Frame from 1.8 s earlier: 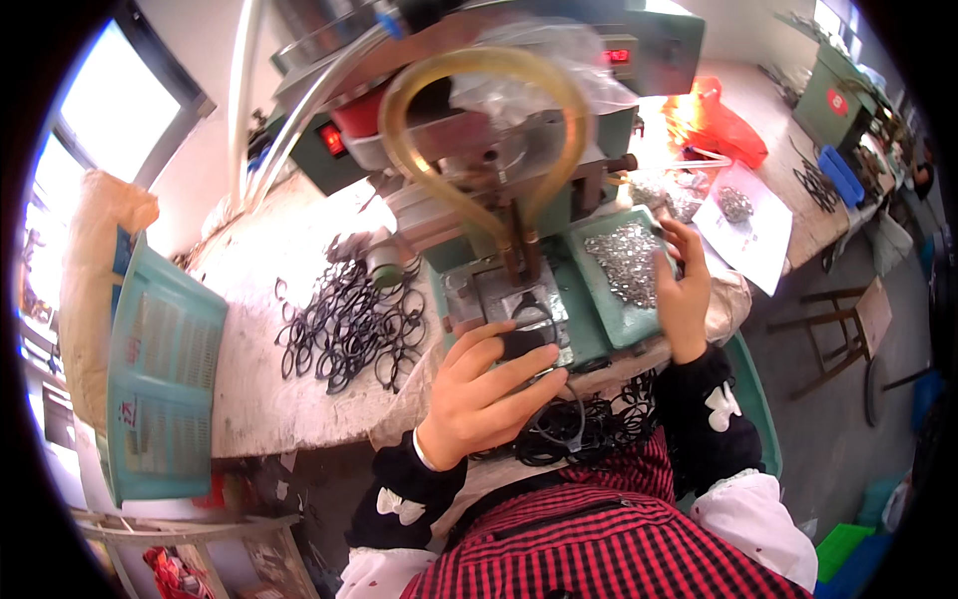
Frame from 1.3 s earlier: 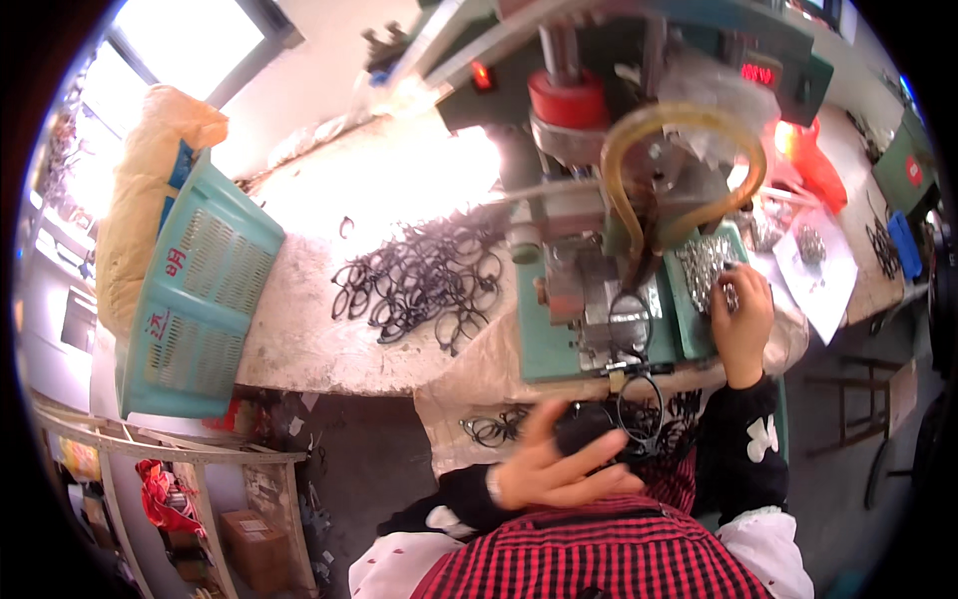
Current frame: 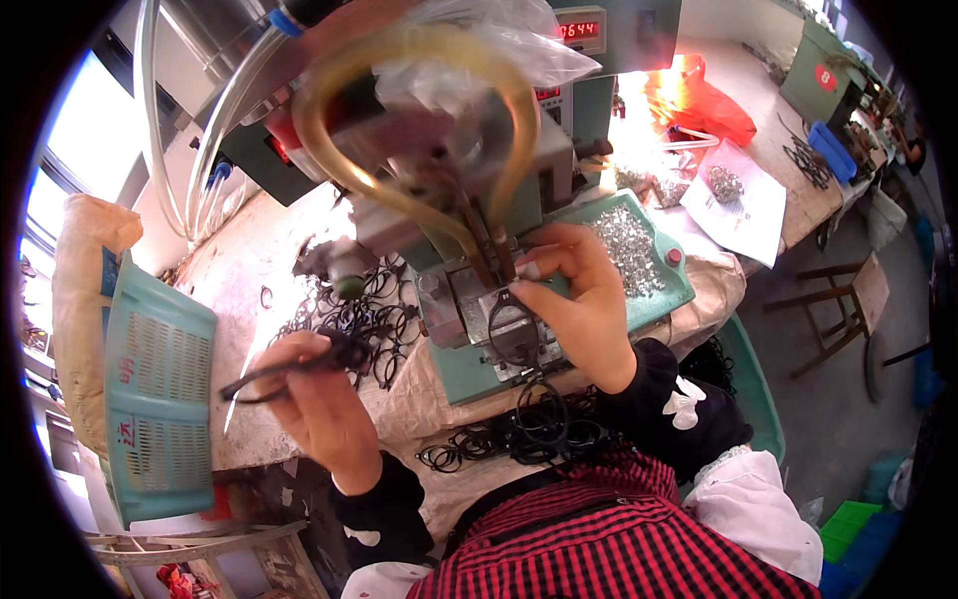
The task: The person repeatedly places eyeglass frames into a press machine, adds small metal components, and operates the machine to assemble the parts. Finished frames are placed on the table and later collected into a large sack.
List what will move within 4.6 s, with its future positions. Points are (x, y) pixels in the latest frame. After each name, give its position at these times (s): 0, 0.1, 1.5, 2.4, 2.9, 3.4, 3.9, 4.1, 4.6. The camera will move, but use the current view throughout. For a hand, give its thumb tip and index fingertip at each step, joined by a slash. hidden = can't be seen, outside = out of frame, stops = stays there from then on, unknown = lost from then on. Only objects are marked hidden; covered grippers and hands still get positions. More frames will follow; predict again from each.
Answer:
black eyeglass frame: (295, 367) (309, 350) (557, 358) hidden hidden hidden hidden hidden hidden
black eyeglass frame: hidden hidden hidden (270, 353) (528, 373) stops
black eyeglass frame: hidden hidden hidden hidden hidden hidden hidden (331, 369) (344, 347)
left hand: (291, 371)/(294, 350) (320, 347)/(317, 307) (291, 333)/(281, 339) (269, 375)/(261, 346) (508, 398)/(537, 382) (372, 446)/(354, 431) (377, 367)/(382, 343) (355, 359)/(349, 343) (343, 352)/(343, 343)
right hand: (518, 291)/(532, 239) (500, 295)/(510, 238) (614, 258)/(613, 246) (505, 293)/(515, 238) (617, 264)/(620, 253) (618, 253)/(618, 243) (608, 256)/(607, 246) (635, 293)/(634, 279) (514, 291)/(525, 243)

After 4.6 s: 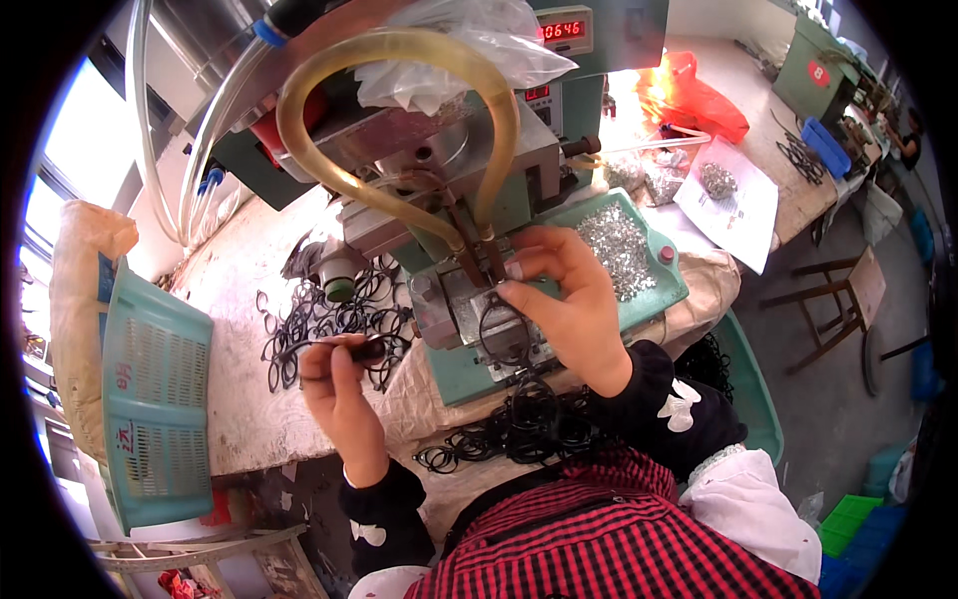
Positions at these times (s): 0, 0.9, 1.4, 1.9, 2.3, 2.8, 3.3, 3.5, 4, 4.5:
black eyeglass frame: (338, 350) (517, 377) (519, 373) (519, 373) (519, 373) hidden hidden hidden hidden hidden
black eyeglass frame: hidden hidden hidden hidden (316, 349) (519, 376) stops
left hand: (338, 355)/(338, 346) (528, 409)/(525, 389) (320, 353)/(313, 356) (321, 333)/(326, 342) (306, 364)/(312, 344) (518, 392)/(538, 380) (494, 411)/(500, 394) (319, 363)/(305, 348) (329, 309)/(321, 308) (301, 335)/(298, 320)
right hand: (506, 291)/(516, 243) (589, 254)/(586, 243) (598, 248)/(595, 240) (579, 291)/(576, 277) (503, 293)/(513, 246) (595, 266)/(596, 247) (610, 253)/(610, 244) (623, 265)/(622, 255) (659, 280)/(659, 270) (515, 289)/(524, 242)

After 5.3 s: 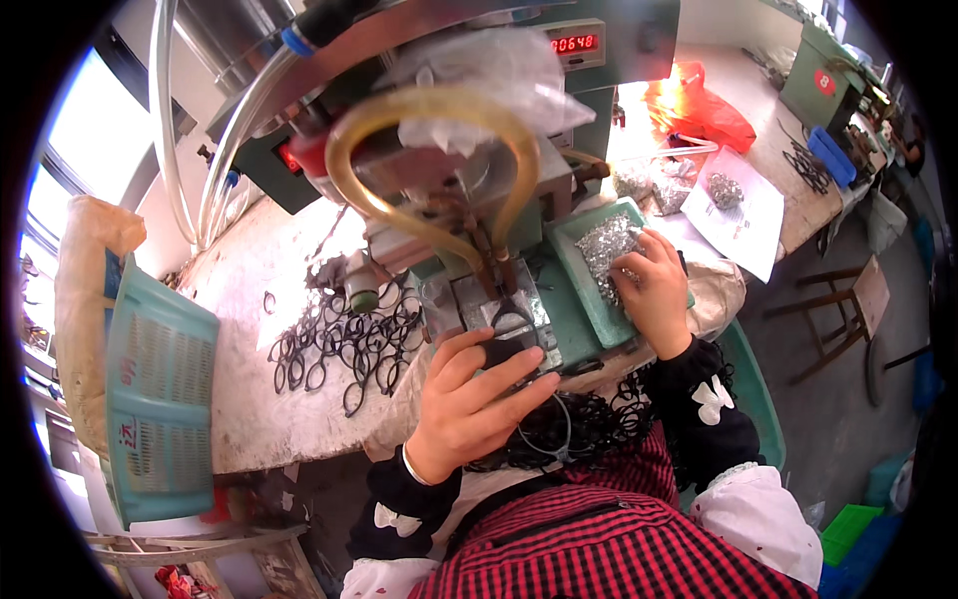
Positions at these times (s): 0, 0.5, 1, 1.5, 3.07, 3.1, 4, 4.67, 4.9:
black eyeglass frame: hidden hidden hidden hidden hidden hidden (381, 439) (362, 318) (358, 323)
left hand: (531, 391)/(554, 379) (378, 420)/(374, 403) (380, 342)/(367, 335) (363, 347)/(362, 352) (327, 404)/(321, 399) (339, 409)/(334, 403) (405, 448)/(382, 433) (277, 323)/(298, 328) (379, 327)/(361, 332)
right hand: (619, 272)/(621, 264) (640, 261)/(636, 257) (606, 263)/(604, 252) (529, 289)/(536, 254) (616, 252)/(612, 242) (612, 252)/(607, 243) (526, 294)/(531, 256) (505, 301)/(512, 242) (521, 305)/(525, 235)

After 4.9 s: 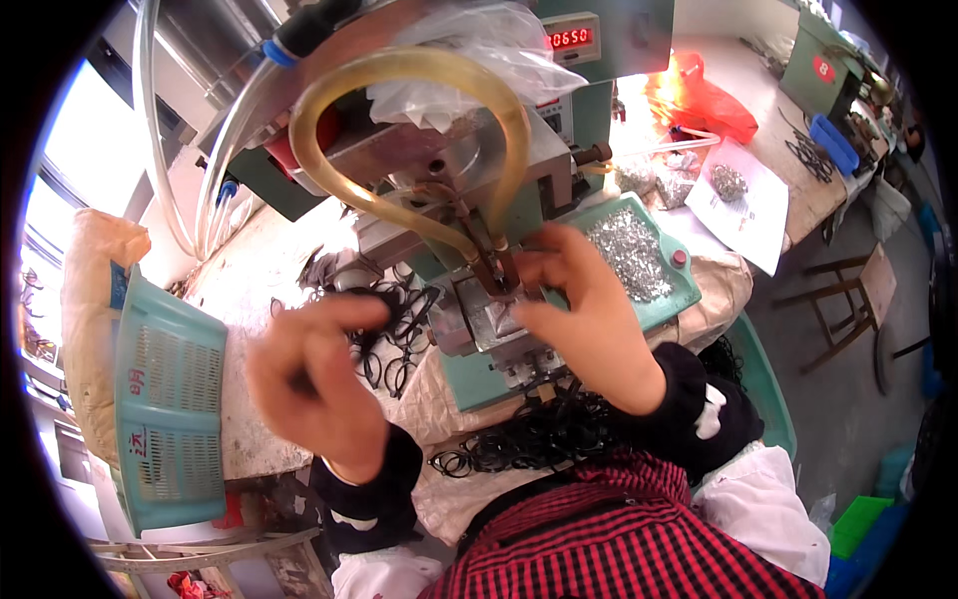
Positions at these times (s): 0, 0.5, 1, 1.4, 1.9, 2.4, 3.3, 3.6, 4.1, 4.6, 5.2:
black eyeglass frame: (356, 332) (535, 379) (537, 381) (537, 381) (537, 381) hidden hidden hidden hidden hidden hidden
black eyeglass frame: hidden hidden hidden hidden (372, 353) (334, 351) (535, 382) (535, 382) (535, 382) hidden hidden
black eyeglass frame: hidden hidden hidden hidden hidden hidden hidden hidden (343, 355) (323, 424) (532, 380)
left hand: (376, 337)/(359, 342) (601, 428)/(557, 426) (310, 440)/(301, 434) (338, 354)/(331, 352) (348, 342)/(351, 340) (338, 361)/(343, 336) (396, 440)/(387, 431) (357, 345)/(360, 321) (337, 336)/(349, 339) (307, 407)/(341, 402) (538, 354)/(553, 376)
right hand: (523, 307)/(524, 235) (610, 258)/(613, 252) (675, 252)/(665, 246) (626, 259)/(627, 249) (541, 292)/(542, 254) (521, 325)/(517, 262) (643, 259)/(643, 248) (612, 268)/(612, 255) (586, 300)/(583, 275) (510, 313)/(517, 250) (621, 269)/(622, 263)

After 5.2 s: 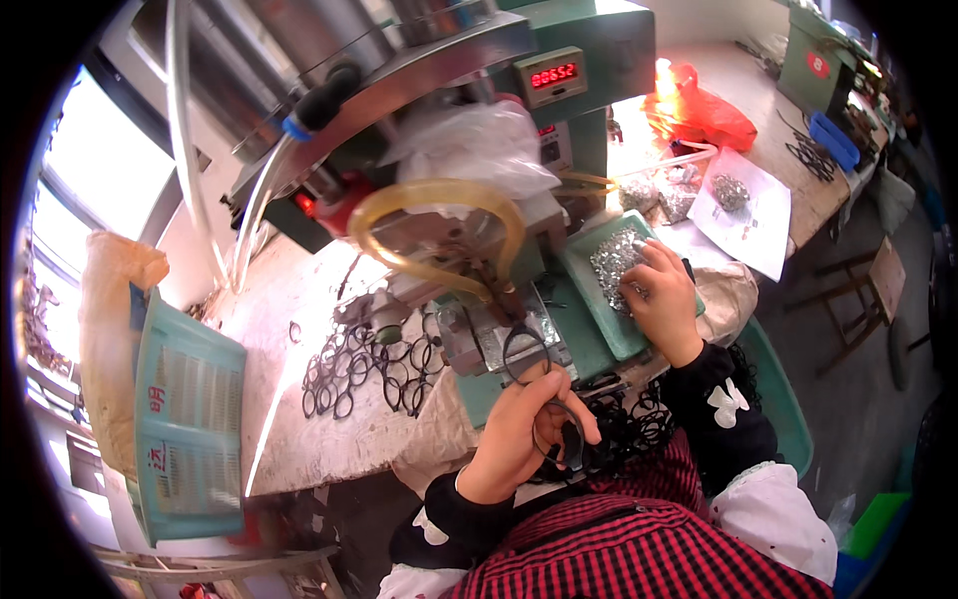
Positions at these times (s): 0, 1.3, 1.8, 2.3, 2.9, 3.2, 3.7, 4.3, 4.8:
black eyeglass frame: hidden (392, 364) (372, 431) (557, 400) hidden hidden hidden hidden hidden
black eyeglass frame: hidden hidden hidden hidden hidden hidden hidden (373, 393) (552, 393)
left hand: (549, 370)/(563, 390) (395, 361)/(397, 353) (377, 437)/(378, 412) (543, 411)/(569, 391) (405, 354)/(393, 362) (399, 347)/(388, 346) (342, 342)/(343, 338) (399, 386)/(394, 365) (544, 404)/(569, 391)
right hand: (630, 286)/(631, 281) (553, 309)/(551, 275) (530, 328)/(533, 265) (642, 288)/(642, 280) (595, 266)/(599, 257) (598, 273)/(600, 263) (566, 307)/(565, 286) (544, 349)/(540, 291) (647, 284)/(651, 278)

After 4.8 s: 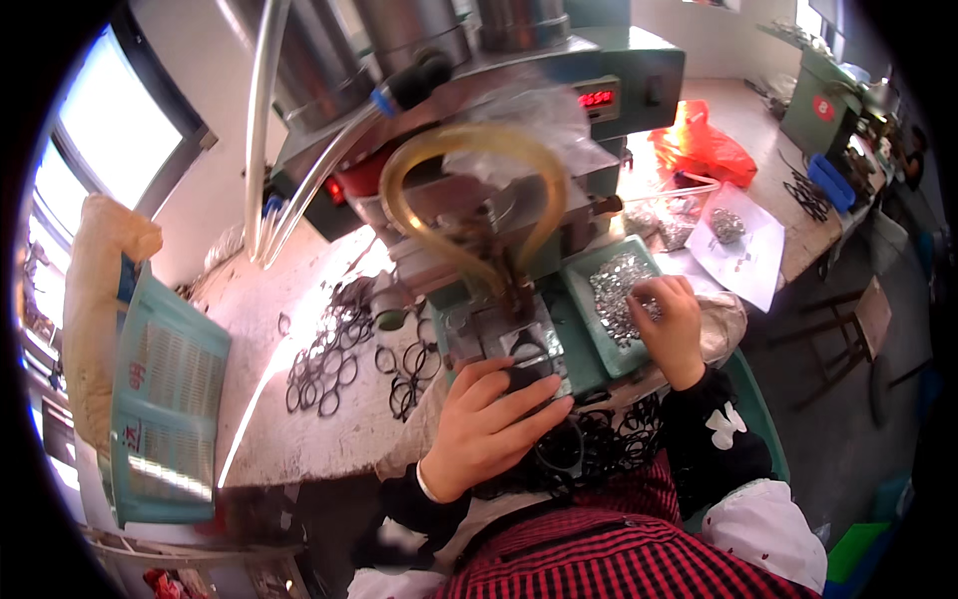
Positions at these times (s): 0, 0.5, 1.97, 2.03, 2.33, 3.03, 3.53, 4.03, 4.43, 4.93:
black eyeglass frame: hidden hidden hidden hidden (540, 434) hidden hidden hidden (533, 402) hidden
black eyeglass frame: hidden hidden hidden hidden hidden hidden hidden hidden (364, 389) (541, 399)
left hand: (535, 416)/(561, 402) (446, 391)/(432, 367) (445, 388)/(456, 368) (435, 395)/(451, 375) (538, 399)/(550, 425) (504, 426)/(511, 428) (402, 369)/(389, 374) (303, 369)/(321, 370) (307, 391)/(334, 396) (592, 458)/(560, 459)
right hand: (633, 305)/(638, 299) (593, 291)/(598, 284) (496, 331)/(497, 289) (493, 333)/(495, 289) (613, 312)/(618, 295) (598, 304)/(597, 300) (577, 296)/(576, 288) (585, 344)/(583, 334) (528, 330)/(533, 289) (611, 317)/(610, 303)

